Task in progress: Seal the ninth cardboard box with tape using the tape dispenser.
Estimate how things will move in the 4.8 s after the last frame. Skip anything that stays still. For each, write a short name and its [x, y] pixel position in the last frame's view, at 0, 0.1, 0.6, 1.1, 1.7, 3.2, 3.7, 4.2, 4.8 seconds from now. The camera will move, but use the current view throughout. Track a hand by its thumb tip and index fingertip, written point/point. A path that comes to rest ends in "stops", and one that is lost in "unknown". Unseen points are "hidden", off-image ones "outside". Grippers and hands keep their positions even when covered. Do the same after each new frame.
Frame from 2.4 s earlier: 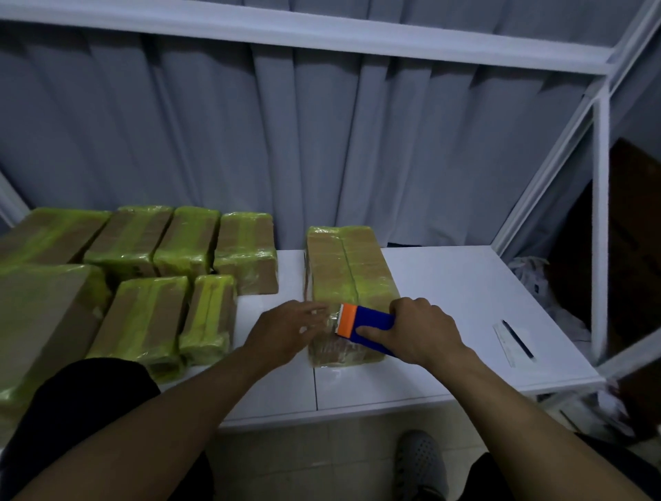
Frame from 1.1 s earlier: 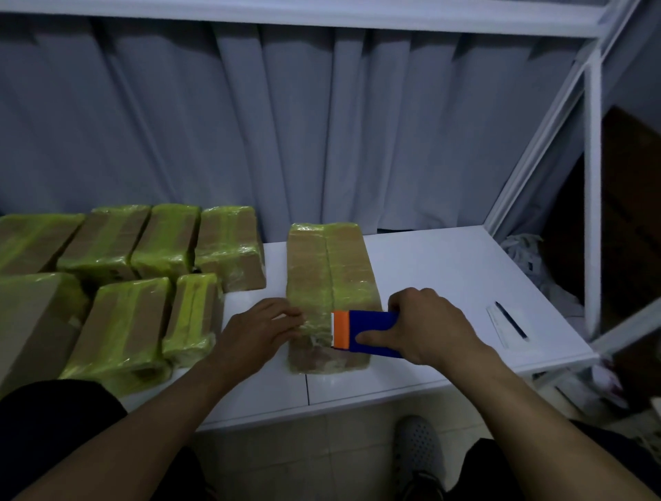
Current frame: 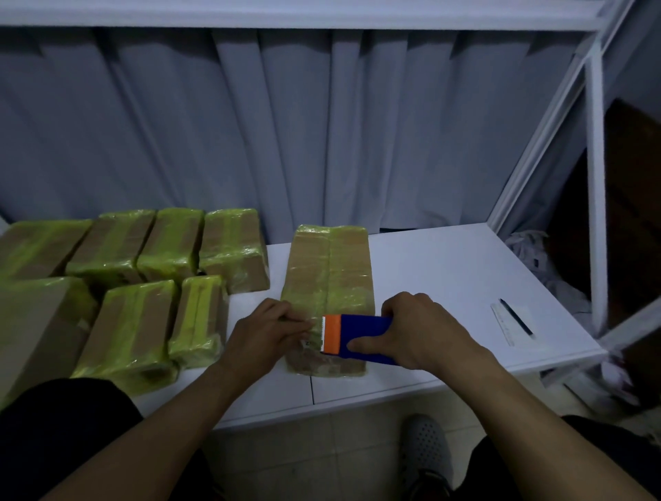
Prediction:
blue and orange tape dispenser: [358, 337] [369, 331] [370, 329] [364, 334] [361, 336] [386, 355] [386, 353] [401, 358] [404, 367]
left hand: [298, 336]/[308, 325] [297, 335]/[306, 326] [303, 339]/[319, 314] [318, 333]/[320, 321] [296, 327]/[301, 319] [314, 340]/[327, 324] [319, 332]/[326, 325] [311, 337]/[328, 327] [325, 339]/[329, 326]
right hand: [348, 348]/[383, 324] [357, 342]/[392, 321] [355, 338]/[390, 314] [351, 350]/[387, 325] [362, 351]/[387, 340] [381, 371]/[413, 369] [385, 373]/[414, 372] [398, 372]/[427, 372] [409, 385]/[430, 381]

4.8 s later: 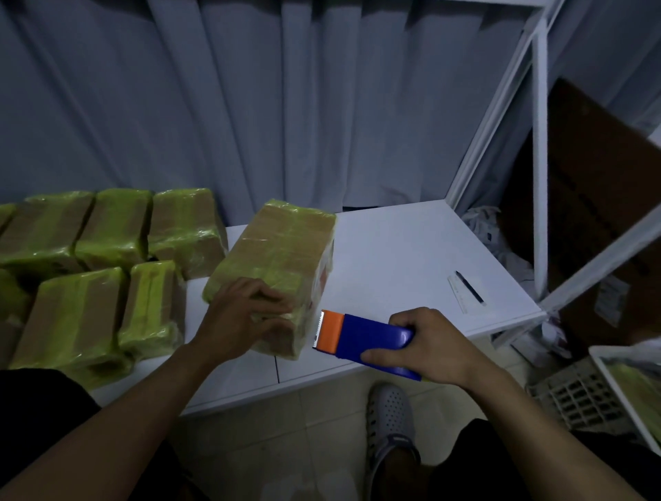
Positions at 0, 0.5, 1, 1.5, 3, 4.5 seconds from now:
cardboard box with yellow tape: [277, 267] [276, 267] [275, 264] [274, 264] [300, 267] [294, 263]
blue and orange tape dispenser: [360, 339] [366, 339] [335, 327] [330, 327] [359, 288] [314, 322]
left hand: [284, 318]/[289, 305] [283, 321]/[288, 304] [296, 326]/[285, 307] [298, 317]/[286, 312] [254, 286]/[258, 263] [259, 301]/[263, 290]
right hand: [364, 356]/[385, 350] [365, 350]/[389, 347] [327, 334]/[352, 336] [321, 335]/[351, 335] [351, 298]/[385, 313] [322, 338]/[336, 335]

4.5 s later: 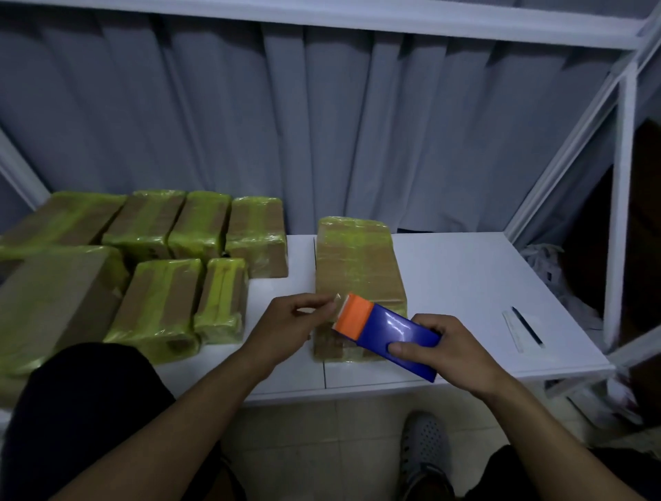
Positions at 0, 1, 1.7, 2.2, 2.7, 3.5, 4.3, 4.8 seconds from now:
blue and orange tape dispenser: [383, 331] [373, 327] [364, 323] [356, 316] [357, 313] [359, 314] [359, 313] [394, 314]
left hand: [332, 304]/[336, 295] [314, 299]/[315, 299] [288, 301]/[286, 300] [301, 306]/[299, 311] [314, 305]/[320, 312] [312, 314]/[319, 296] [325, 316]/[326, 293] [316, 316]/[318, 298]
right hand: [390, 347]/[404, 347] [380, 341]/[389, 340] [366, 331]/[381, 323] [346, 324]/[375, 308] [349, 321]/[375, 301] [350, 322]/[376, 303] [353, 320]/[373, 304] [391, 325]/[418, 318]

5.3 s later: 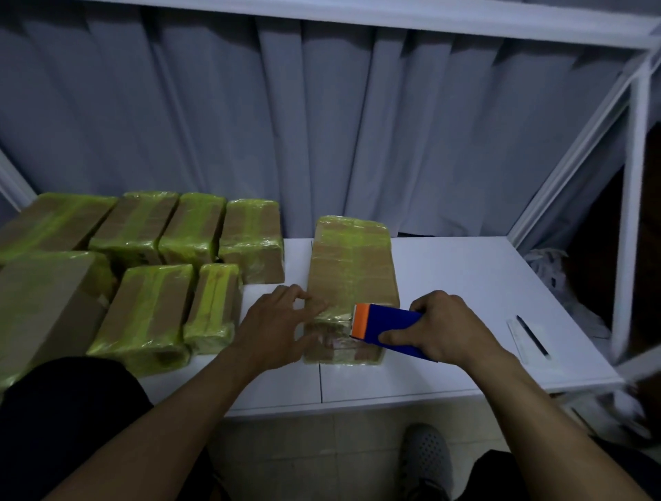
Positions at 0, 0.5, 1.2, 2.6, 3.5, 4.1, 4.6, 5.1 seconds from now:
cardboard box with yellow tape: [351, 280] [350, 278] [344, 281] [337, 283] [331, 283] stops
blue and orange tape dispenser: [388, 327] [386, 328] [389, 332] [399, 340] [403, 350] [419, 352] [431, 355] [401, 349]
left hand: [316, 334]/[323, 302] [321, 335]/[337, 319] [306, 333]/[324, 322] [328, 324]/[333, 325] [330, 329]/[333, 325] [335, 333]/[346, 323] [342, 325]/[347, 322] [358, 342]/[345, 322]
right hand: [379, 336]/[406, 321] [379, 335]/[404, 321] [383, 340]/[411, 327] [393, 350]/[420, 343] [399, 360]/[422, 354] [418, 362]/[441, 361] [429, 367]/[455, 368] [393, 360]/[418, 354]

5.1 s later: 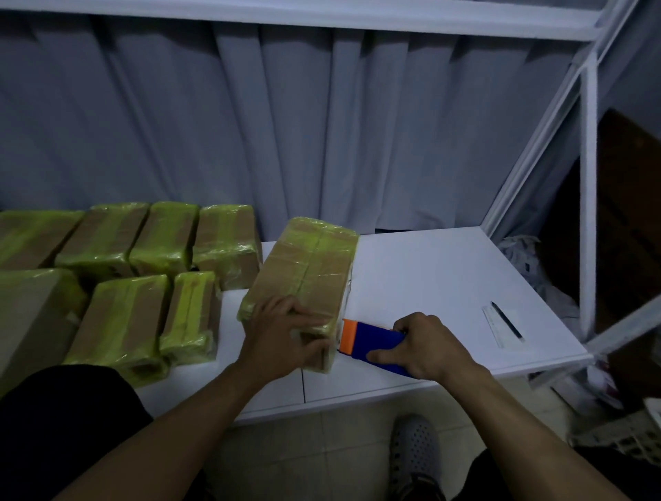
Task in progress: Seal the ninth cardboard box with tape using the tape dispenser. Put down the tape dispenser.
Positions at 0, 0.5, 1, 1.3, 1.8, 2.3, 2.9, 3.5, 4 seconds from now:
cardboard box with yellow tape: [304, 282] [301, 282] [299, 281] [298, 281] [299, 312] [241, 313] stops
blue and orange tape dispenser: [375, 343] [364, 339] [361, 335] [378, 321] [389, 304] [337, 308] [377, 295] [416, 318] [420, 310]
left hand: [332, 340]/[320, 321] [332, 333]/[318, 325] [332, 333]/[314, 313] [333, 334]/[316, 316] [335, 360]/[328, 324] [281, 350]/[269, 315] [380, 304]/[367, 298] [404, 326]/[398, 308] [390, 344]/[381, 323]
right hand: [367, 355]/[392, 347] [354, 349]/[386, 346] [353, 345]/[382, 337] [366, 327]/[400, 335] [384, 306]/[405, 317] [333, 320]/[352, 310] [367, 337]/[377, 303] [429, 304]/[440, 305] [416, 310]/[430, 308]

